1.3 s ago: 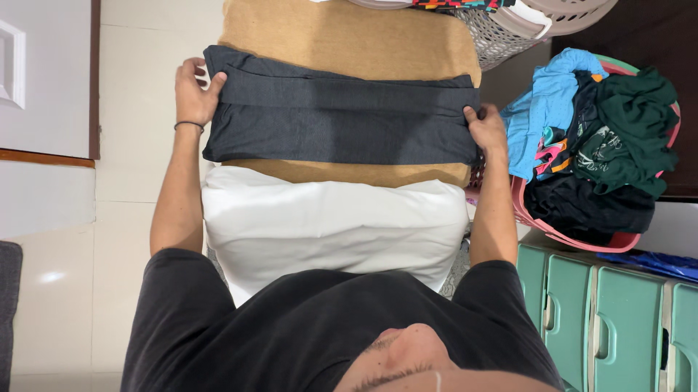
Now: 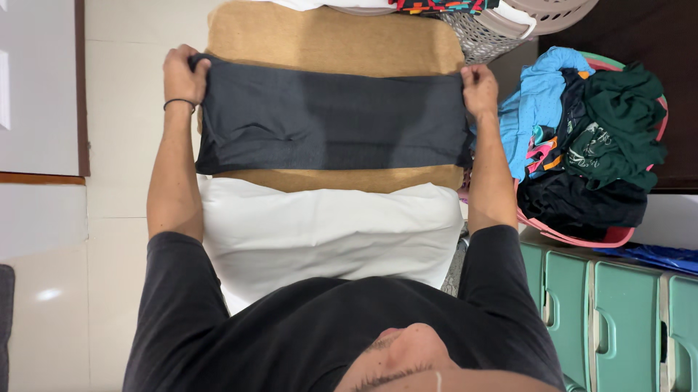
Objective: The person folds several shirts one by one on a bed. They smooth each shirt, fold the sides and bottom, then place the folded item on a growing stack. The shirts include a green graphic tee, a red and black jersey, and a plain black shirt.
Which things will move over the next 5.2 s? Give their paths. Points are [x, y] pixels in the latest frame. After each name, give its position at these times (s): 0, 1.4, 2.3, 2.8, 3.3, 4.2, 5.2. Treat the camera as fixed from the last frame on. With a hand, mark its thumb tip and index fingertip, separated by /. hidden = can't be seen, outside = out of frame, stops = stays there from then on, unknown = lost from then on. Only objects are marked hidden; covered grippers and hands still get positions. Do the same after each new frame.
plain black shirt: [336, 120] [338, 118] [327, 114] [297, 108] stops
left hand: [208, 61]/[196, 57] [359, 123]/[354, 93] [372, 120]/[358, 95] [336, 101]/[329, 90] [324, 82]/[321, 85] [330, 154]/[322, 140] [339, 120]/[330, 90]
right hand: [464, 70]/[469, 72] [451, 124]/[472, 120] [434, 97]/[451, 73] [371, 98]/[372, 90] [354, 97]/[357, 93] [374, 67]/[379, 68] [373, 113]/[385, 110]

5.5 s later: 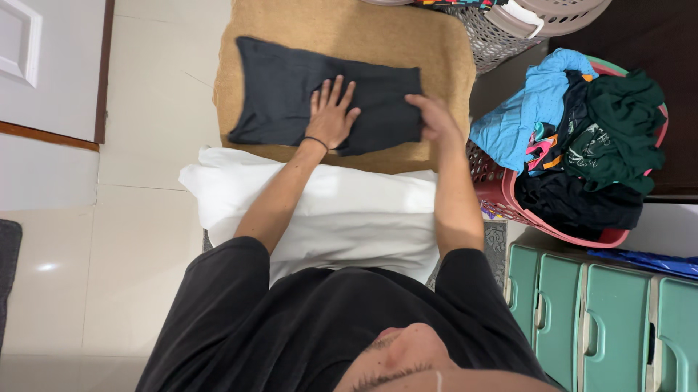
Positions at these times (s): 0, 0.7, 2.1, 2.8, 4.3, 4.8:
plain black shirt: [329, 100] [354, 105] [347, 107] [357, 105] [319, 94] [317, 94]
left hand: [358, 109]/[353, 82] [395, 72]/[395, 63] [297, 73]/[288, 48] [392, 122]/[391, 95] [283, 73]/[271, 57] [304, 66]/[288, 50]
right hand: [410, 96]/[406, 96] [428, 148]/[440, 137] [368, 92]/[381, 67] [431, 115]/[439, 110] [370, 53]/[369, 47] [363, 43]/[368, 42]

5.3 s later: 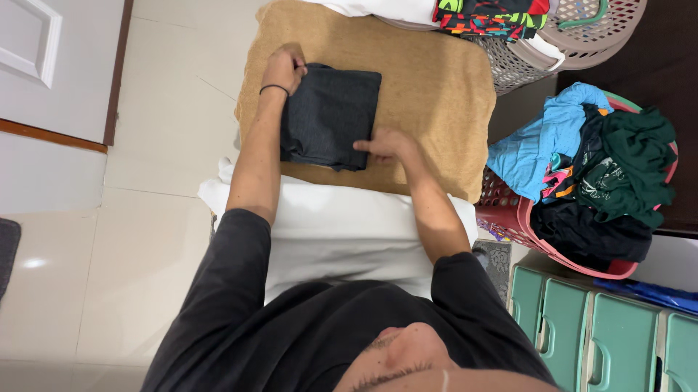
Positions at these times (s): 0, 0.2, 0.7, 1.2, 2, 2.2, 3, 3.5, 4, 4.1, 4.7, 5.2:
plain black shirt: [329, 117] [328, 116] [328, 118] [329, 117] [327, 116] [327, 116] [387, 59] [363, 112] stops
left hand: [302, 71]/[299, 68] [296, 62]/[294, 60] [309, 115]/[306, 108] [280, 155]/[290, 139] [305, 137]/[302, 124] [325, 128]/[316, 125] [325, 78]/[353, 71] [326, 93]/[312, 90] [339, 65]/[331, 62] [343, 58]/[336, 56] [348, 46]/[345, 43] [339, 55]/[336, 49]
right hand: [356, 144]/[377, 155] [361, 155]/[373, 155] [344, 166]/[347, 155] [349, 160]/[345, 155] [361, 127]/[375, 131] [351, 129]/[357, 128] [371, 127]/[359, 86] [407, 119]/[420, 113] [396, 138]/[405, 141] [399, 140]/[403, 149] [415, 101]/[428, 102] [422, 100]/[433, 95]

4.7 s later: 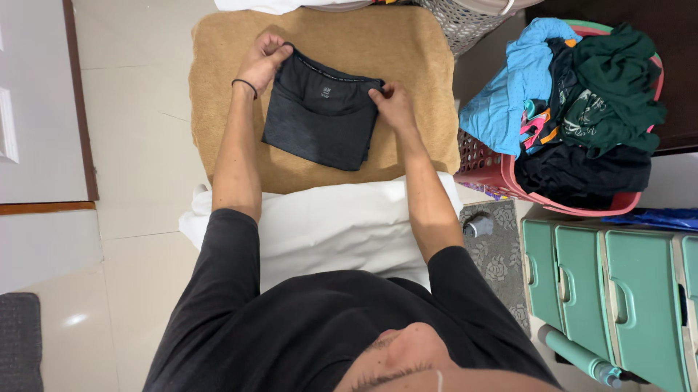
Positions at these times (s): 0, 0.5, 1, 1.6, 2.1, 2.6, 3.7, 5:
plain black shirt: [323, 112] [326, 112] [327, 110] [323, 107] [329, 104] [333, 106] [330, 109] [337, 108]
left hand: [289, 52]/[285, 50] [284, 63]/[281, 58] [296, 64]/[285, 37] [277, 46]/[278, 39] [272, 54]/[273, 42] [278, 46]/[273, 52] [279, 106]/[272, 103] [296, 105]/[300, 84]
right hand: [371, 90]/[386, 87] [378, 87]/[388, 79] [375, 88]/[391, 73] [363, 106]/[365, 100] [361, 105]/[362, 97] [331, 133]/[327, 110] [374, 108]/[388, 124] [384, 105]/[375, 97]

